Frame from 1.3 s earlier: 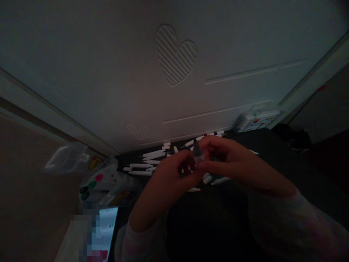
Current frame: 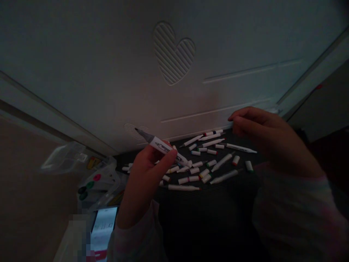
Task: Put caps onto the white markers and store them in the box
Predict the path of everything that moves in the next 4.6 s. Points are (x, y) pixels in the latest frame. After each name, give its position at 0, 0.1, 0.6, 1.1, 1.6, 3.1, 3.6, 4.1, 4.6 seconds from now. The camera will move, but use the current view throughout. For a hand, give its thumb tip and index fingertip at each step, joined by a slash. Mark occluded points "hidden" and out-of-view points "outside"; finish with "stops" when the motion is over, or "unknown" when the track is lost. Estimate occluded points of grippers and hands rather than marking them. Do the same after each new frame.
white marker with dark tips: (162, 147) (163, 147) (161, 147) (159, 146) (158, 146) hidden (99, 157) (129, 152) (151, 149)
left hand: (177, 149)/(174, 151) (177, 149)/(174, 151) (175, 150)/(173, 151) (172, 149)/(170, 149) (169, 148)/(168, 149) unknown
right hand: (232, 120)/(232, 125) (231, 120)/(232, 125) (220, 130)/(223, 134) (208, 145)/(207, 148) (202, 152)/(201, 153) (190, 162)/(188, 162) (189, 163)/(187, 162) (193, 156)/(192, 154) (216, 138)/(214, 137)

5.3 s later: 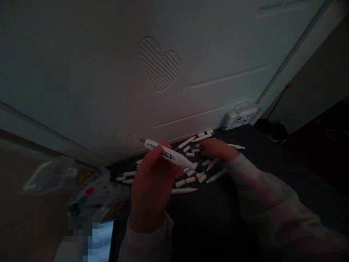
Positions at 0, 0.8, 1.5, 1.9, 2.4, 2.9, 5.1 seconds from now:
white marker with dark tips: (168, 154) (144, 151) (157, 152) (133, 158) (101, 160) (181, 153) (264, 101)
left hand: (163, 145)/(169, 148) (141, 144)/(141, 151) (169, 152)/(168, 149) (151, 154)/(149, 153) (125, 153)/(125, 153) (188, 157)/(185, 156) (164, 180)/(149, 173)

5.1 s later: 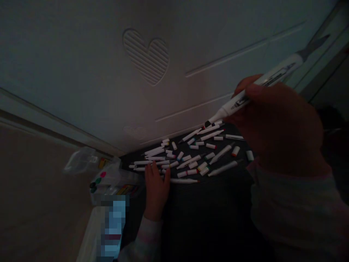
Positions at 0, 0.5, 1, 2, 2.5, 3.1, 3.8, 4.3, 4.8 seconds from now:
white marker with dark tips: (262, 84) (260, 83) (259, 85) (235, 102) (209, 123) (200, 127) (194, 143) (193, 144) hidden
white marker with orange tip: (183, 180) (183, 180) (183, 180) (183, 180) (183, 180) (183, 180) (184, 187) (139, 175) (166, 171)
left hand: (168, 170)/(156, 163) (164, 164)/(153, 156) (123, 183)/(90, 166) (116, 181)/(98, 163) unknown
right hand: (238, 91)/(238, 97) (237, 93)/(240, 95) (232, 93)/(228, 97) (223, 106)/(223, 107) (205, 133)/(204, 125) (196, 133)/(196, 138) (193, 156)/(193, 150) (191, 153)/(191, 148) (163, 165)/(162, 170)

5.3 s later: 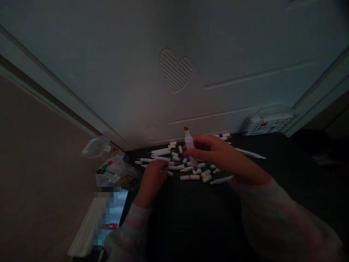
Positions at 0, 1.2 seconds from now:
white marker with orange tip: (191, 148) (198, 148)
left hand: (168, 168)/(171, 165) (166, 153)/(162, 146)
right hand: (185, 154)/(184, 155) (192, 157)/(189, 151)

